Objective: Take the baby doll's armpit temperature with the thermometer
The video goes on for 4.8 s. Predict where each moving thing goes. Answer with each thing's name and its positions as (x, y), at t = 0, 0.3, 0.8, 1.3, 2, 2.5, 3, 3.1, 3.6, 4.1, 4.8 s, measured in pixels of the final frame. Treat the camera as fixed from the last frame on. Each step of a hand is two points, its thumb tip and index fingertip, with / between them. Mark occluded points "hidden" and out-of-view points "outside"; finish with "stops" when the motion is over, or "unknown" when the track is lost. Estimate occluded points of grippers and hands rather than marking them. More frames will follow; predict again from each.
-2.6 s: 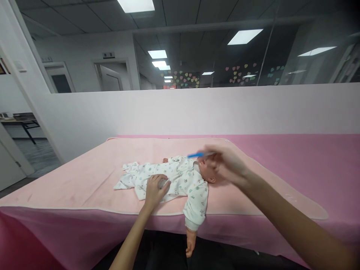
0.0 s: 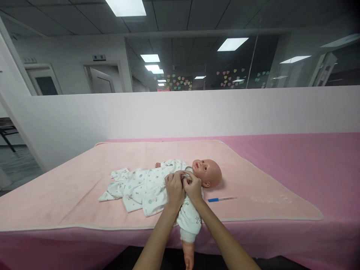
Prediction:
left hand: (184, 179)/(185, 176) (182, 177)/(183, 173) (181, 175)/(181, 174) (180, 176)/(182, 175) (172, 179)/(176, 175) (171, 181)/(175, 180) stops
right hand: (187, 178)/(182, 173) (186, 176)/(181, 172) (186, 176)/(180, 172) (185, 176)/(180, 171) (188, 173)/(184, 170) (192, 174)/(187, 171) (177, 181)/(175, 179) (177, 180)/(176, 180) (177, 180)/(179, 182) stops

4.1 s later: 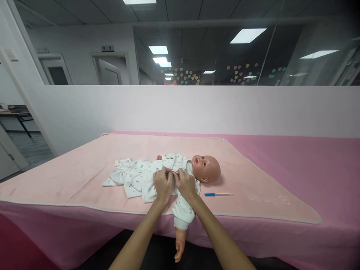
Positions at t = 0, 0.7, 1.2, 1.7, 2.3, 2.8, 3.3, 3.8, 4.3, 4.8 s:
blue-tipped thermometer: (218, 195) (218, 195) (218, 195) (218, 195) (218, 195) (218, 195) (218, 195) (219, 195) (217, 188) (182, 156)
left hand: (170, 172)/(172, 173) (171, 172)/(173, 173) (171, 173)/(173, 175) (157, 175)/(160, 173) (156, 178)/(160, 177) (155, 179)/(157, 178) (152, 179)/(154, 176) (169, 166)/(171, 166) (174, 163)/(173, 168) (172, 147)/(168, 147)
right hand: (175, 172)/(177, 175) (175, 172)/(179, 174) (176, 172)/(179, 175) (180, 171)/(180, 172) (162, 182)/(160, 180) (162, 180)/(163, 182) (165, 178)/(165, 175) (230, 194)/(225, 190) (231, 190)/(226, 190) (191, 154)/(189, 159)

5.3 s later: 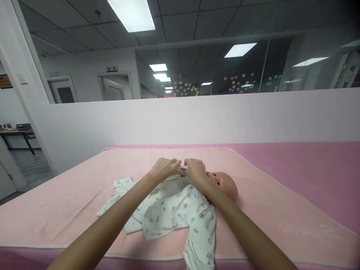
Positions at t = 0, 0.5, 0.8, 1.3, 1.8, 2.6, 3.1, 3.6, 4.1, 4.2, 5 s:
left hand: (180, 171)/(174, 168) (172, 196)/(176, 190) (179, 170)/(178, 172) (172, 171)/(172, 172) (167, 173)/(172, 172) (171, 174)/(172, 173) (171, 174)/(172, 174) (171, 174)/(171, 174) (172, 168)/(173, 164) (178, 168)/(179, 162) unknown
right hand: (184, 168)/(186, 167) (199, 182)/(198, 183) (214, 167)/(213, 175) (225, 173)/(216, 175) (223, 177)/(215, 178) (228, 171)/(218, 174) (231, 171)/(220, 172) (228, 171)/(217, 174) (223, 172)/(214, 176) (222, 172)/(214, 176) (188, 179)/(185, 181)

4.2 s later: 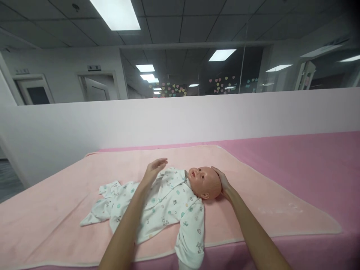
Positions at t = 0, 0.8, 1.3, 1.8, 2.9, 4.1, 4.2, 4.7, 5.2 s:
blue-tipped thermometer: hidden hidden (180, 170) (175, 158) (232, 208) stops
right hand: (209, 167)/(201, 172) (177, 177)/(174, 179) (188, 167)/(183, 170) (197, 156)/(196, 152) (182, 187)/(179, 183) (184, 184)/(180, 180) (184, 184)/(180, 180) (185, 184)/(180, 181) (185, 184)/(182, 181)

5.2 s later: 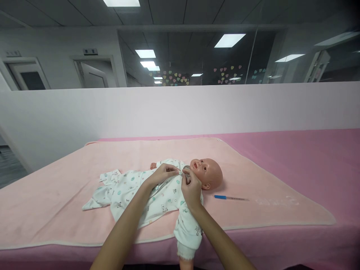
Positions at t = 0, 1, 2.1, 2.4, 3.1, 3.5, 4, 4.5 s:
left hand: (180, 173)/(183, 173) (179, 174)/(179, 173) (164, 180)/(168, 171) (164, 181)/(168, 171) (168, 182)/(166, 173) (167, 182)/(164, 170) (169, 184)/(169, 174) (168, 184)/(167, 174)
right hand: (185, 174)/(182, 172) (184, 177)/(180, 174) (170, 181)/(168, 180) (169, 185)/(167, 185) (170, 177)/(169, 179) (172, 179)/(169, 178) stops

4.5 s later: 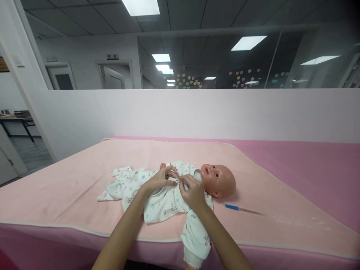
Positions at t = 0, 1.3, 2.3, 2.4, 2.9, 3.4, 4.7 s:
left hand: (178, 185)/(178, 175) (179, 184)/(179, 180) (159, 186)/(163, 179) (159, 184)/(163, 178) (156, 185)/(164, 184) (162, 192)/(165, 189) (162, 192)/(164, 191)
right hand: (183, 181)/(178, 180) (184, 179)/(179, 179) (179, 183)/(173, 181) (170, 186)/(166, 183) (166, 184)/(167, 186) (167, 185)/(167, 188) (169, 188)/(166, 188)

